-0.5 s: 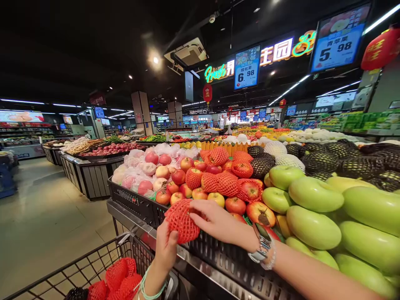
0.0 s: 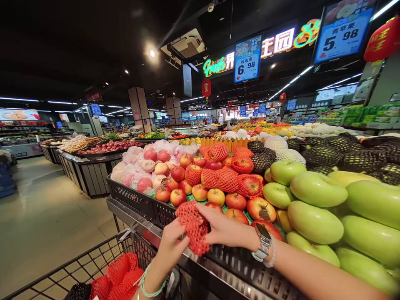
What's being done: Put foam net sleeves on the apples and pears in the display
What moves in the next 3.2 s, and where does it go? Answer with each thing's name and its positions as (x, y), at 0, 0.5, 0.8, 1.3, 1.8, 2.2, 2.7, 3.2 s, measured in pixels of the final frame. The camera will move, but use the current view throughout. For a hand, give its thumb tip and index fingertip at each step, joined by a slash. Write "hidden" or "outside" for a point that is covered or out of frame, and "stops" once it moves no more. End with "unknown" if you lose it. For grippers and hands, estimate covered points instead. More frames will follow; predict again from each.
red foam net sleeve: (193, 226) (185, 219) (184, 215) (192, 219) (192, 224) (192, 219) (197, 228) (199, 233)
red-yellow apple: (236, 217) (235, 220) (235, 221) (230, 211) (201, 208) (194, 216) (197, 226) (199, 227)
left hand: (191, 230)/(200, 236) (192, 231)/(176, 207) (191, 224)/(175, 199) (197, 227)/(189, 204) (197, 233)/(185, 207) (199, 229)/(182, 206) (191, 223)/(194, 215) (212, 245)/(183, 206)
right hand: (195, 246)/(183, 220) (201, 209)/(198, 198) (237, 225)/(223, 210) (236, 226)/(223, 204) (204, 223)/(197, 196) (200, 214)/(195, 197) (202, 239)/(186, 212) (199, 242)/(184, 211)

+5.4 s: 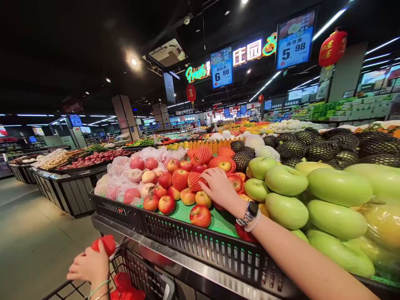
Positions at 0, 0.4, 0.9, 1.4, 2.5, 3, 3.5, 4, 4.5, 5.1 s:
red foam net sleeve: (104, 245) (141, 219) (175, 220) (181, 227) (166, 232) (167, 228) (171, 231) (178, 234) (176, 221) (172, 224)
red apple: (200, 216) hidden hidden hidden (200, 218) (190, 201) (180, 228) (179, 234) (179, 222) (171, 222)
left hand: (100, 235)/(99, 243) (139, 226)/(134, 224) (176, 230)/(177, 225) (164, 228)/(168, 220) (178, 239)/(163, 214) (179, 234)/(167, 210) (188, 240)/(170, 212) (191, 244)/(178, 221) (187, 240)/(174, 217) (180, 234)/(166, 209)
right hand: (200, 182)/(200, 181) (188, 217)/(184, 220) (185, 222)/(182, 226) (185, 245)/(173, 204) (208, 219)/(191, 214) (196, 217)/(186, 193) (180, 245)/(174, 214) (179, 256)/(173, 207) (176, 240)/(176, 201) (180, 227)/(173, 205)

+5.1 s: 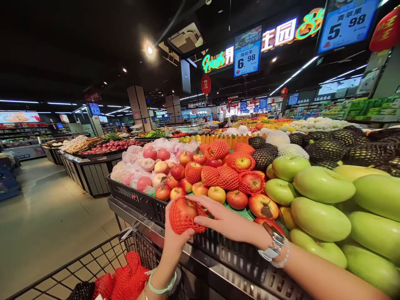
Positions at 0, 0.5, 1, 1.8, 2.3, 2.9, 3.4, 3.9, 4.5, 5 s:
red foam net sleeve: (186, 216) (186, 216) (195, 231) (200, 203) stops
red apple: (184, 214) (186, 216) (194, 229) (200, 203) stops
red foam net sleeve: hidden hidden hidden hidden hidden (138, 262) (179, 224) (193, 208) (195, 211) (189, 208)
left hand: (193, 226)/(178, 200) (172, 215)/(182, 201) (181, 262)/(175, 214) (140, 200)/(144, 198) (152, 262)/(150, 258) (149, 255)/(146, 253) (174, 213)/(166, 211) (185, 203)/(179, 201) (203, 222)/(194, 202) (202, 216)/(193, 192)
right hand: (194, 220)/(186, 197) (194, 218)/(194, 189) (196, 271)/(182, 205) (201, 212)/(190, 197) (201, 206)/(190, 191) (225, 170)/(219, 157) (197, 223)/(189, 211) (203, 211)/(206, 208) (210, 212)/(205, 209) (199, 215)/(195, 204)

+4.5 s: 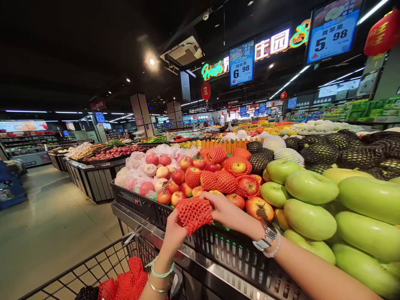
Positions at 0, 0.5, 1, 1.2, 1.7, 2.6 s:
red foam net sleeve: (194, 213) (189, 210) (153, 199) (154, 200) (163, 201) (184, 209)
red apple: (178, 176) (178, 176) (173, 173) (173, 175) (171, 190) (186, 208)
left hand: (202, 224)/(194, 204) (201, 218)/(193, 195) (159, 197)/(152, 187) (163, 202)/(154, 188) (175, 208)/(164, 189) (183, 227)/(163, 189)
right hand: (208, 214)/(203, 211) (198, 217)/(195, 207) (169, 179)/(169, 170) (168, 177)/(170, 171) (165, 190)/(169, 184) (178, 212)/(188, 188)

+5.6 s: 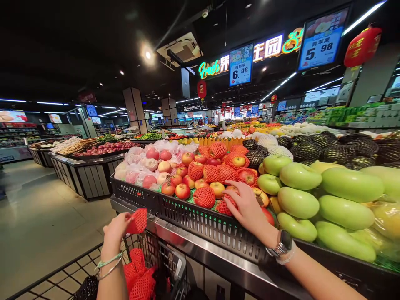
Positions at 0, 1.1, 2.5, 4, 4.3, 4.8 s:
red foam net sleeve: (137, 221) (205, 222) (145, 197) (189, 209) (188, 215) (190, 215)
red-yellow apple: (168, 188) (168, 188) (165, 186) (192, 206) (190, 210) (190, 214)
left hand: (137, 210)/(136, 214) (199, 230)/(199, 217) (156, 199)/(148, 189) (163, 219)/(162, 207) (186, 228)/(180, 197) (203, 223)/(182, 197)
right hand: (225, 200)/(221, 196) (218, 228)/(212, 225) (161, 192)/(165, 181) (185, 213)/(198, 185) (189, 214)/(193, 191) (189, 198)/(181, 196)

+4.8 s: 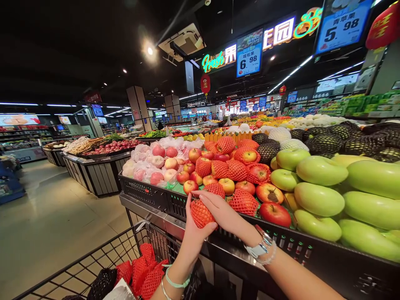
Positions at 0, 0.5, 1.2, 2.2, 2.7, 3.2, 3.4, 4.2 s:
red foam net sleeve: (202, 212) (203, 217) (179, 178) (177, 184) stops
red-yellow apple: (202, 212) (203, 217) (179, 178) (177, 184) stops
red foam net sleeve: hidden hidden hidden hidden hidden hidden (181, 230) (220, 222)
left hand: (215, 221)/(191, 193) (217, 233)/(190, 196) (184, 183)/(178, 171) (165, 269)/(162, 266) (169, 262)/(167, 255) unknown
right hand: (199, 195)/(190, 193) (217, 198)/(195, 191) (225, 207)/(218, 204) (224, 207)/(218, 208) (225, 207)/(219, 210) (224, 207)/(219, 211) (223, 207)/(216, 208) (216, 237)/(218, 203)

